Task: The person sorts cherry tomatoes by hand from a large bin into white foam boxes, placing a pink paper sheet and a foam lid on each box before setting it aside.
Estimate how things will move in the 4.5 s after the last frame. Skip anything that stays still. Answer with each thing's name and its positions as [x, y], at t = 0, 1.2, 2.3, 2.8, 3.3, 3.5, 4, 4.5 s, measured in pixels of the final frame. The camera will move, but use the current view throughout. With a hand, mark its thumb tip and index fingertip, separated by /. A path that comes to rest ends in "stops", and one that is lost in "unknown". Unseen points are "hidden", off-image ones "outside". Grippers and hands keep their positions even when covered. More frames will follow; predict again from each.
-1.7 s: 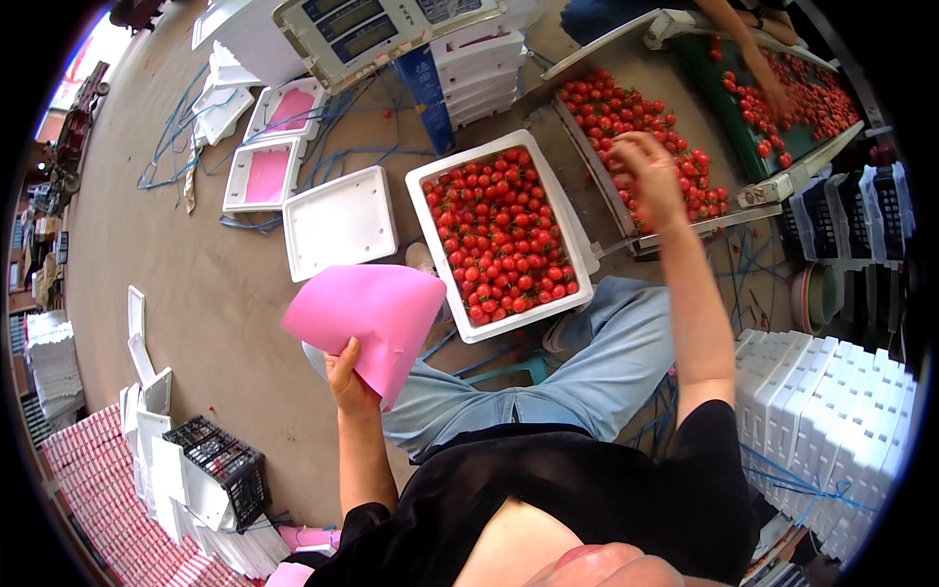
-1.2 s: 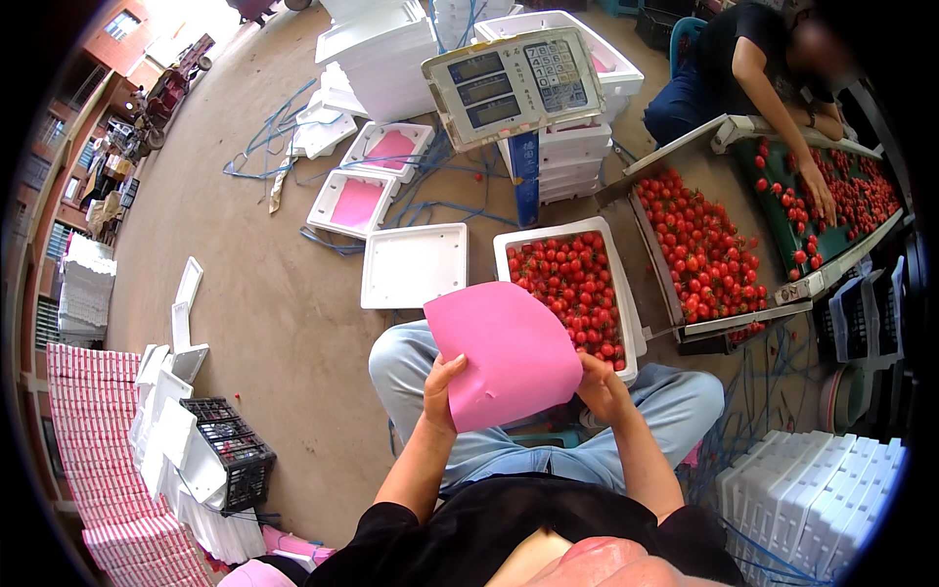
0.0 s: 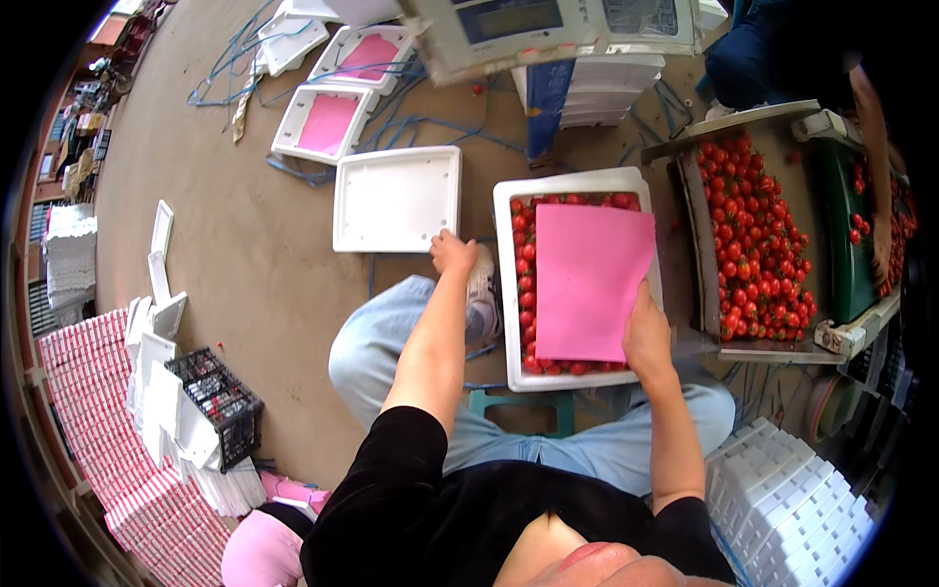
white foam box: [577, 279] [565, 306] [318, 471] [372, 543] [349, 525] hidden hidden hidden
white foam lid: [396, 198] [565, 316] [312, 481] [367, 544] [347, 521] hidden hidden hidden
white foam box: outside outside outside outside outside outside [734, 4] [768, 369]
left hand: [469, 241]/[443, 233] [458, 322]/[484, 305] [332, 507]/[336, 483] [388, 561]/[388, 548] [338, 499]/[332, 514] [357, 415]/[316, 401] [451, 358]/[430, 323] [446, 405]/[405, 361]
right hand: [627, 308]/[637, 272] [624, 315]/[638, 269] [372, 417]/[348, 355] [432, 386]/[429, 354] [678, 141]/[692, 115] [666, 49]/[681, 7] [747, 31]/[739, 7] [726, 454]/[731, 450]

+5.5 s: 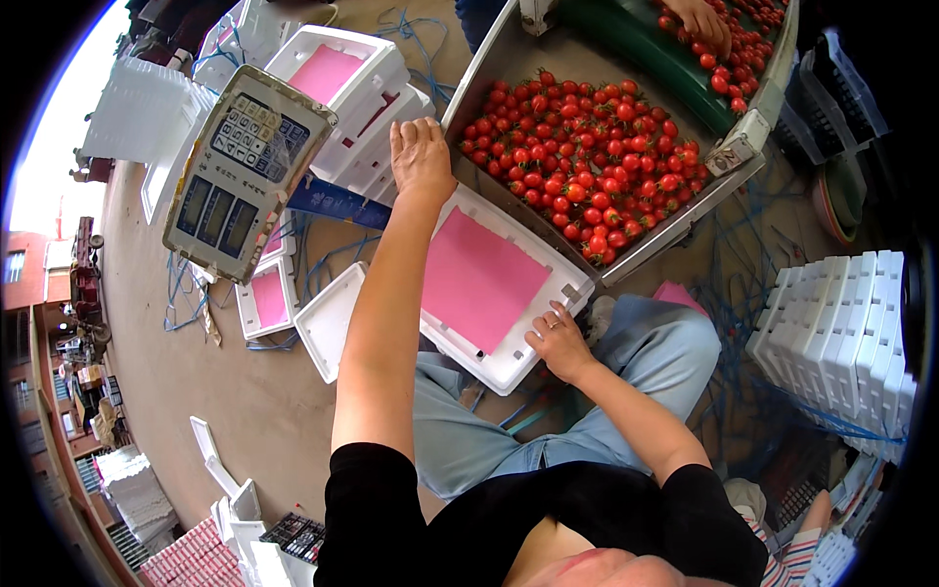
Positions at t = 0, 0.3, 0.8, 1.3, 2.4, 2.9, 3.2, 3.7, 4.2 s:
metal bin gate: [521, 213] [512, 231] [497, 203] [484, 205] [517, 230] [505, 227] [508, 227] [521, 228] [517, 228]
left hand: [437, 173]/[426, 121] [435, 213]/[405, 168] [445, 215]/[417, 173] [441, 216]/[411, 173] [442, 205]/[418, 172] [432, 205]/[420, 175] [433, 194]/[425, 176] [436, 200]/[423, 175] [438, 203]/[423, 175]
right hand: [539, 340]/[536, 339] [534, 343]/[531, 340] [504, 215]/[505, 208] [508, 232]/[504, 221] [616, 244]/[603, 162] [508, 245]/[499, 196] [464, 165]/[477, 133] [547, 231]/[529, 180] [564, 270]/[554, 192]

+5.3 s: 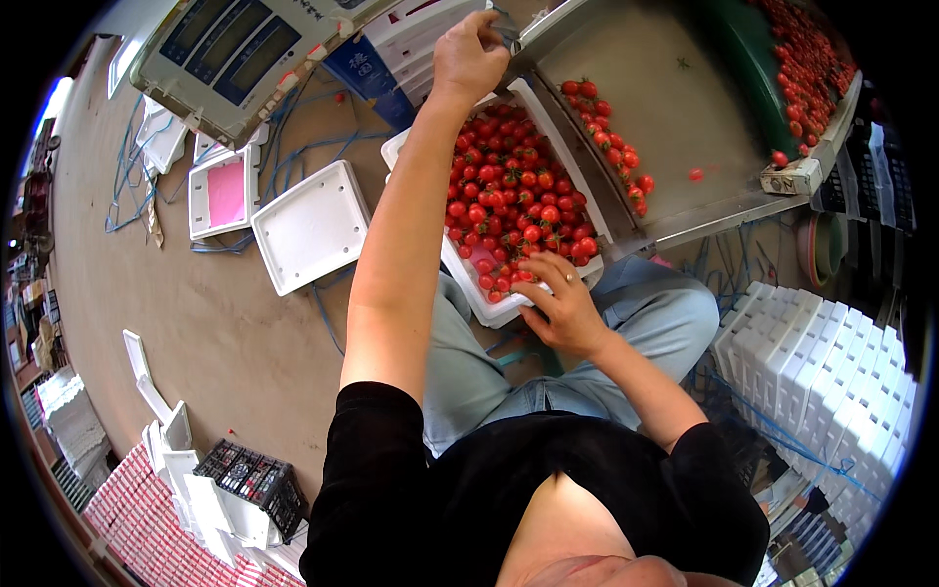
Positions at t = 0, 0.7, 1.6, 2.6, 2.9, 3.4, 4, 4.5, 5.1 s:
white foam box: [506, 198] [500, 198] [500, 237] [497, 242] [496, 241] [500, 247] stops
left hand: [496, 48]/[494, 20] [516, 213]/[512, 193] [499, 252]/[500, 219] [490, 206]/[501, 183] [487, 274]/[490, 251] [490, 307]/[484, 287] [482, 308]/[466, 288] [474, 304]/[456, 285] [413, 324]/[397, 308]
right hand: [529, 302]/[520, 279] [501, 317]/[495, 298] [509, 276]/[519, 238] [553, 300]/[568, 269] [526, 307]/[530, 277] [563, 314]/[569, 294] [552, 319]/[552, 307] [479, 276]/[470, 258] [523, 254]/[520, 246]

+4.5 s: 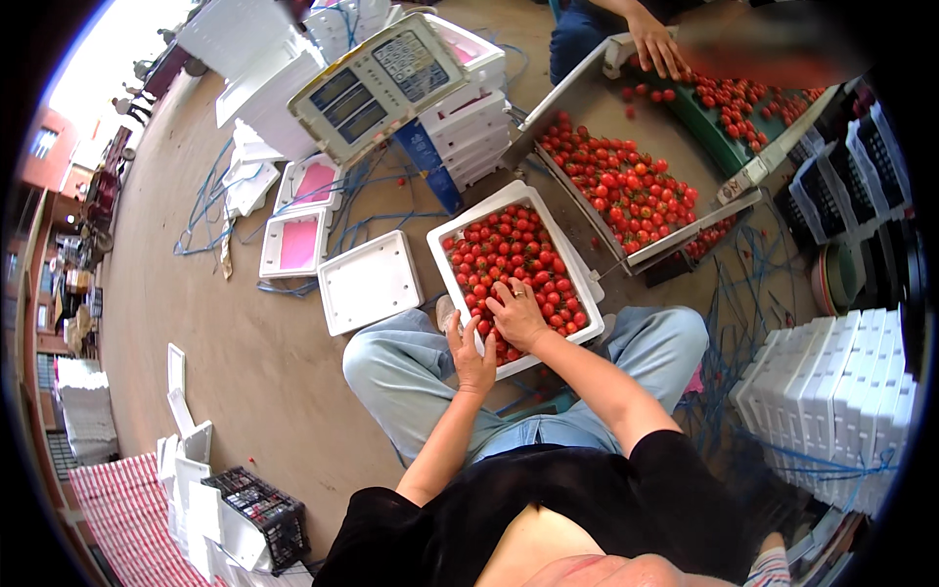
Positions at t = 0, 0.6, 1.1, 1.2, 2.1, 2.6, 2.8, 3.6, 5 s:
left hand: [491, 335]/[477, 318] [438, 337]/[426, 319] [369, 338]/[347, 325] [368, 336]/[346, 322] [367, 327]/[358, 319] [358, 333]/[351, 328] [363, 331]/[357, 325] [369, 323]/[368, 320] [363, 330]/[362, 331]
right hand: [497, 315]/[490, 299] [526, 284]/[523, 278] [696, 239]/[704, 217] [706, 263]/[713, 245] [617, 191]/[608, 175] [595, 207]/[592, 182] [551, 238]/[549, 229] [737, 240]/[740, 235] [627, 194]/[627, 189]

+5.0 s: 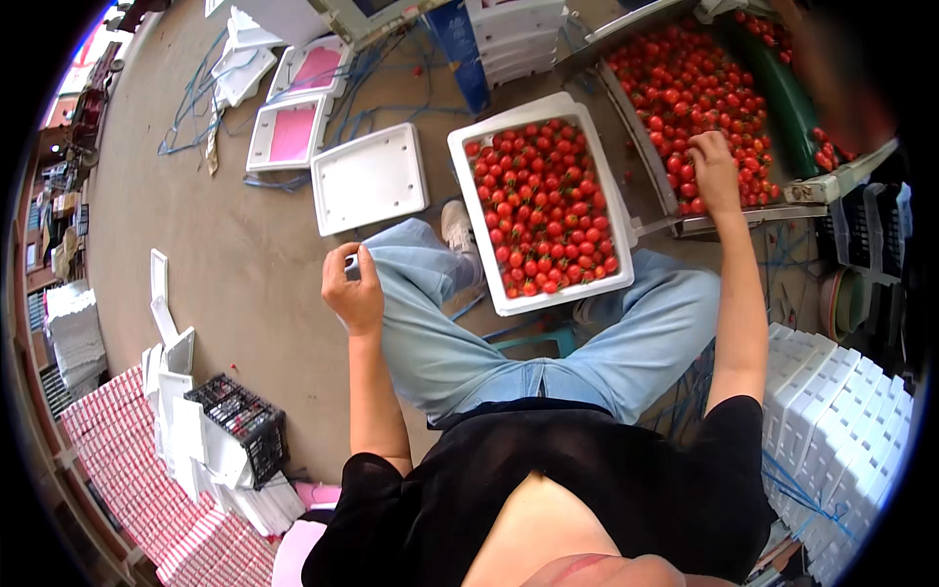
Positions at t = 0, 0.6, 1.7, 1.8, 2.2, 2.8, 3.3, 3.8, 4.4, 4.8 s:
white foam lid: [370, 179] [370, 179] [383, 188] [379, 187] [322, 201] [219, 330] [245, 290] [250, 289] [277, 293] [377, 280]
pink paper sheet: hidden hidden hidden hidden hidden [691, 332] [667, 328] [669, 318] [786, 307] [552, 229]
left hand: [364, 250]/[362, 250] [442, 211]/[427, 204] [445, 214]/[432, 210] [443, 210]/[429, 208] [425, 216]/[410, 217] [291, 314]/[258, 313] [320, 280]/[295, 273] [327, 284]/[296, 273] [380, 295]/[354, 278] [496, 342]/[468, 308]
right hand: [690, 149]/[691, 143] [693, 170]/[695, 162] [679, 191]/[682, 162] [697, 181]/[701, 159] [678, 171]/[685, 151] [680, 300]/[681, 302] [648, 319]/[653, 324] [652, 315]/[654, 316] [777, 338]/[783, 308] [523, 209]/[524, 197]

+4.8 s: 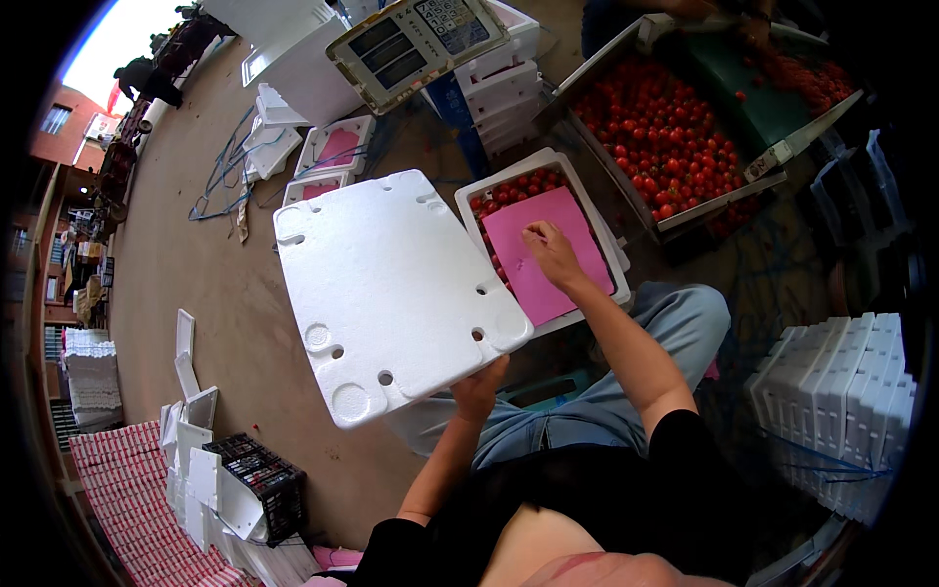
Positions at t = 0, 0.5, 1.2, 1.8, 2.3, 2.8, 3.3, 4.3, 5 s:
white foam box: [540, 242] [532, 246] [494, 265] [360, 532] [438, 585] hidden hidden hidden hidden
white foam lid: [396, 293] [529, 238] [492, 267] [358, 532] [435, 585] hidden hidden hidden hidden
white foam box: [506, 29] [506, 29] [506, 29] [506, 29] [506, 29] [506, 29] [506, 29] [664, 41] [531, 259]
left hand: [506, 357]/[478, 327] [479, 288]/[488, 282] [459, 310]/[451, 280] [391, 569]/[394, 556] outside [403, 558]/[403, 564] [369, 283]/[327, 273] [495, 159]/[492, 152] [458, 175]/[441, 157]
right hand: [520, 241]/[520, 232] [568, 229]/[589, 198] [532, 208]/[540, 210] [358, 372]/[351, 357] [456, 281]/[459, 278] [541, 243]/[540, 239] [514, 58]/[517, 38] [731, 137]/[719, 114] [563, 326]/[561, 324]

